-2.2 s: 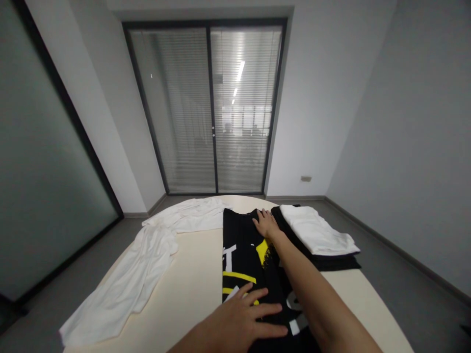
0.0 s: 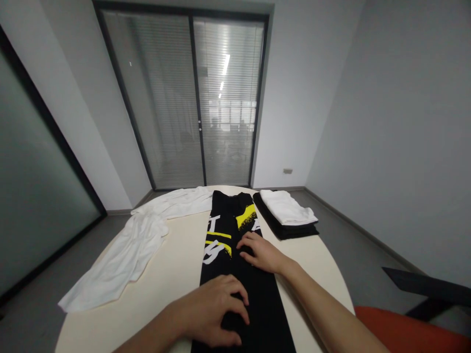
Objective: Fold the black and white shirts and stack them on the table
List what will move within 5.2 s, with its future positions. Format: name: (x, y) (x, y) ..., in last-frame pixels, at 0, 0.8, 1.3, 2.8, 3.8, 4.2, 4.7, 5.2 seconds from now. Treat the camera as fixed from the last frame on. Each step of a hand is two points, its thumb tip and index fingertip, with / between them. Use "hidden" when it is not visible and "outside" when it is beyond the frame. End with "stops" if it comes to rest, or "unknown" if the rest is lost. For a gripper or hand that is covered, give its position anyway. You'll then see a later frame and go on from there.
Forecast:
black T-shirt with yellow and white print: (237, 263) (237, 259) (236, 249) (234, 245) (234, 270) stops
left hand: outside/(251, 332) (244, 304)/(240, 310) (233, 259)/(235, 271) (217, 303)/(224, 304) (210, 252)/(206, 249) (214, 251)/(214, 243) (211, 251)/(212, 241) (217, 276)/(217, 237)
right hand: (242, 255)/(237, 250) (249, 243)/(240, 268) (241, 276)/(235, 263) (245, 301)/(243, 294) (260, 259)/(267, 254) (260, 257)/(258, 249) (248, 247)/(259, 241) (250, 252)/(250, 238)

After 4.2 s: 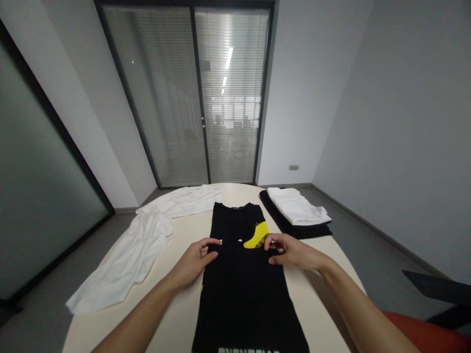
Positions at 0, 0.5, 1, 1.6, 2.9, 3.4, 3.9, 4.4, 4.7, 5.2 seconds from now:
black T-shirt with yellow and white print: (244, 275) (243, 269) (244, 270) (244, 270) (242, 279) (243, 281) (245, 281) (242, 263) stops
left hand: (221, 254)/(221, 245) (218, 254)/(218, 243) (225, 279)/(223, 239) (209, 266)/(214, 258) (222, 264)/(220, 262) (212, 288)/(221, 271) (216, 247)/(220, 240) (220, 212)/(220, 202) (218, 224)/(215, 213) (217, 226)/(213, 211)
right hand: (270, 261)/(268, 251) (257, 249)/(269, 243) (259, 254)/(258, 239) (264, 258)/(261, 249) unknown

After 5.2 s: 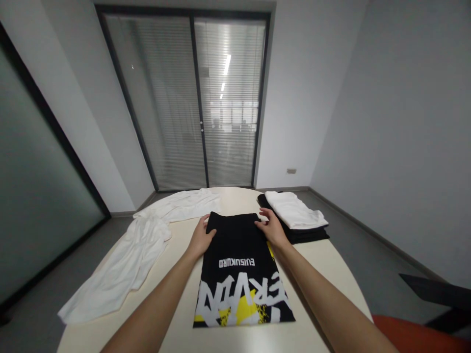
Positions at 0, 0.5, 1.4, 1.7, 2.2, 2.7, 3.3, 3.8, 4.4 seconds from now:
black T-shirt with yellow and white print: (239, 269) (240, 267) (240, 267) (240, 266) (240, 267) (240, 265) (239, 252) (240, 262) (240, 261)
left hand: (216, 230)/(211, 215) (213, 234)/(213, 220) (213, 232)/(214, 229) (217, 227)/(212, 224) (215, 230)/(215, 219) (212, 226)/(211, 216) (214, 224)/(214, 218) (211, 268)/(212, 262) (220, 287)/(223, 270)
right hand: (255, 222)/(259, 210) (259, 226)/(257, 218) (258, 227)/(258, 224) (257, 224)/(259, 212) (256, 223)/(258, 213) (260, 217)/(260, 205) (261, 217)/(257, 212) (276, 264)/(274, 254) (271, 282)/(253, 255)

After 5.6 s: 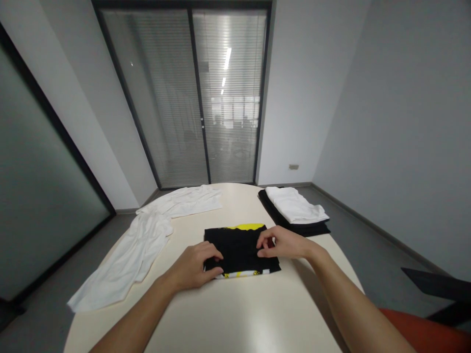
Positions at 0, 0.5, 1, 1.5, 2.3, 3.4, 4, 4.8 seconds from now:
left hand: (220, 268)/(221, 263) (210, 236)/(211, 230) (208, 231)/(208, 226) (210, 237)/(211, 230) (211, 263)/(210, 261) (211, 238)/(215, 229) (212, 253)/(212, 260) (229, 278)/(240, 255)
right hand: (259, 254)/(260, 250) (259, 225)/(260, 220) (259, 218)/(260, 216) (260, 225)/(259, 218) (262, 247)/(258, 232) (266, 277)/(251, 251) (271, 229)/(265, 225) (253, 230)/(264, 238)

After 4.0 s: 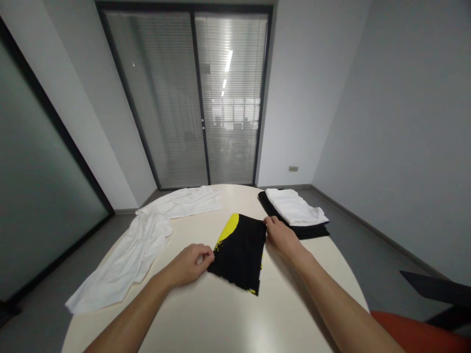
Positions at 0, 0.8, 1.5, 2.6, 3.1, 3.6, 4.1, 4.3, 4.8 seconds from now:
black T-shirt with yellow and white print: (239, 251) (246, 251) (248, 245) (296, 205) stops
white long-sleeved shirt: (147, 234) (147, 234) (147, 234) (147, 234) (147, 234) (146, 237) (202, 252) (209, 256) (211, 257)
left hand: (212, 255)/(211, 262) (228, 279)/(240, 257) (220, 254)/(220, 237) (217, 252)/(217, 236) (216, 249)/(217, 235) (163, 233)/(159, 226) (219, 254)/(221, 249) (207, 242)/(209, 231) (200, 248)/(205, 239)
right hand: (271, 231)/(265, 227) (253, 232)/(263, 240) (255, 218)/(259, 218) (305, 201)/(303, 194) (284, 205)/(282, 201) (254, 220)/(250, 218) (241, 237)/(235, 232) (239, 244)/(228, 235) (233, 246)/(229, 243)

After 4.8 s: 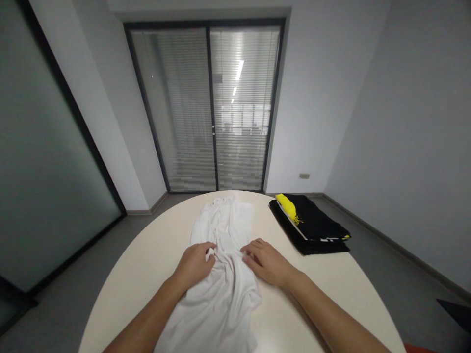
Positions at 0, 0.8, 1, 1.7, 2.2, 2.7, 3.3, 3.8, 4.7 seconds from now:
white long-sleeved shirt: (222, 267) (230, 275) (229, 277) (229, 276) (236, 276) (245, 283) (241, 288) (238, 298) (226, 286)
left hand: (211, 257)/(216, 247) (210, 252)/(210, 249) (207, 249)/(199, 255) (187, 238)/(191, 229) (209, 252)/(219, 238) (244, 289)/(255, 287) (230, 269)/(239, 274) (218, 254)/(220, 246) (187, 224)/(187, 224)
right hand: (246, 257)/(241, 254) (258, 252)/(256, 248) (263, 251)/(263, 252) (267, 248)/(268, 238) (263, 243)/(261, 238) (257, 254)/(252, 237) (247, 277)/(247, 254) (252, 271)/(259, 264) (246, 269)/(236, 264)

